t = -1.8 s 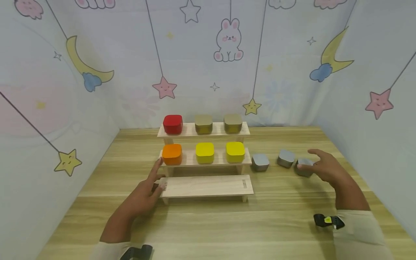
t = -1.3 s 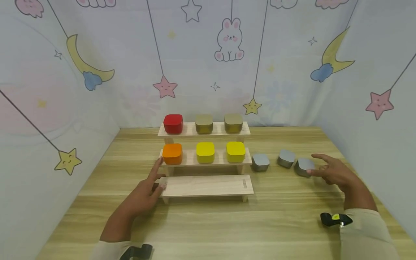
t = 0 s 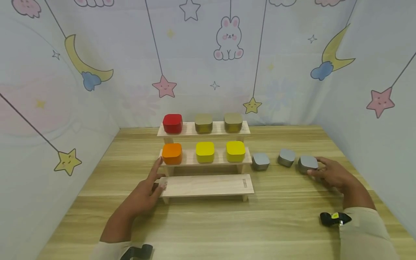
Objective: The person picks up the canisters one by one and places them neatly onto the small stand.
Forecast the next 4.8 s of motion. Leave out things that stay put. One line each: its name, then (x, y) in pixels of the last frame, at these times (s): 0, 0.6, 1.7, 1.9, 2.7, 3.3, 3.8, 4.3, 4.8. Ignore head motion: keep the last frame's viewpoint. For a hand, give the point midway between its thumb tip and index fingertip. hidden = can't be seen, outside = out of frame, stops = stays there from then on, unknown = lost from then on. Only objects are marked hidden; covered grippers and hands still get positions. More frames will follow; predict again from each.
silver square canister: (308, 165) (308, 152) (271, 157) (263, 158) (216, 170) (192, 179) (181, 182) (176, 183) (173, 183)
right hand: (306, 163) (303, 152) (266, 158) (258, 160) (213, 172) (189, 181) (179, 185) (175, 184) (172, 185)

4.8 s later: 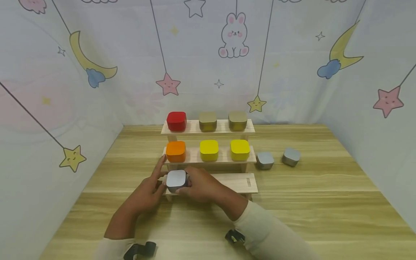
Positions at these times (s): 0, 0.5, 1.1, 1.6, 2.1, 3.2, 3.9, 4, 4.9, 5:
right hand: (176, 183) (176, 184) (177, 184) (191, 189) (205, 194) (250, 182) (271, 165) (274, 163) (288, 150) (289, 150)

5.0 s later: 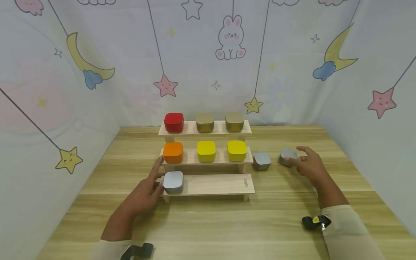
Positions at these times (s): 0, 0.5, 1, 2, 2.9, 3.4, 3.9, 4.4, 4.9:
silver square canister: (288, 157) (288, 157) (288, 158) (290, 155) (285, 144) (276, 144) (261, 152) (237, 168) (219, 179)
right hand: (286, 150) (287, 155) (285, 156) (287, 152) (282, 142) (273, 144) (257, 154) (234, 169) (217, 180)

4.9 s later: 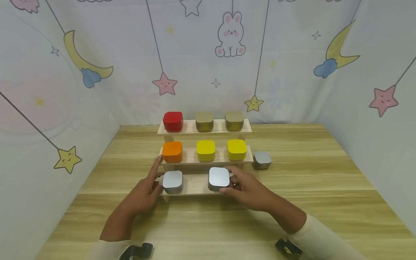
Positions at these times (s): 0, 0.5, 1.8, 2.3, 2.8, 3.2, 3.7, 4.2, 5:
silver square canister: (219, 179) (211, 178) (206, 181) stops
right hand: (217, 179) (209, 178) (204, 180) (205, 181) (204, 181) (205, 180) (212, 181) (228, 183) (247, 176)

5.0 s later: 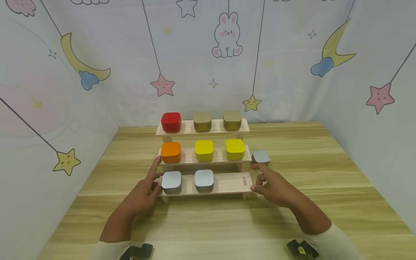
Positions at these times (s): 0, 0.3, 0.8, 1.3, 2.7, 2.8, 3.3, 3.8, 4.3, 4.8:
silver square canister: (261, 159) (261, 159) (261, 159) (261, 159) (261, 159) (261, 159) (262, 159) (264, 157) (267, 148) (269, 142)
right hand: (246, 176) (250, 169) (255, 158) (259, 152) (259, 156) (259, 156) (259, 156) (262, 154) (266, 146) (266, 140)

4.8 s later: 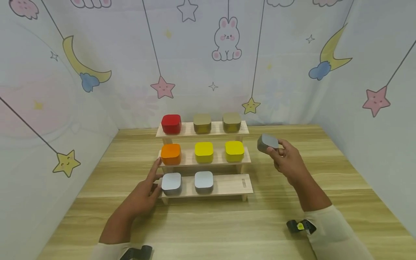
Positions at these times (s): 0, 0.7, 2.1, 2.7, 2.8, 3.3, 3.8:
silver square canister: (268, 144) (256, 148) (235, 180) stops
right hand: (265, 142) (253, 149) (232, 179) stops

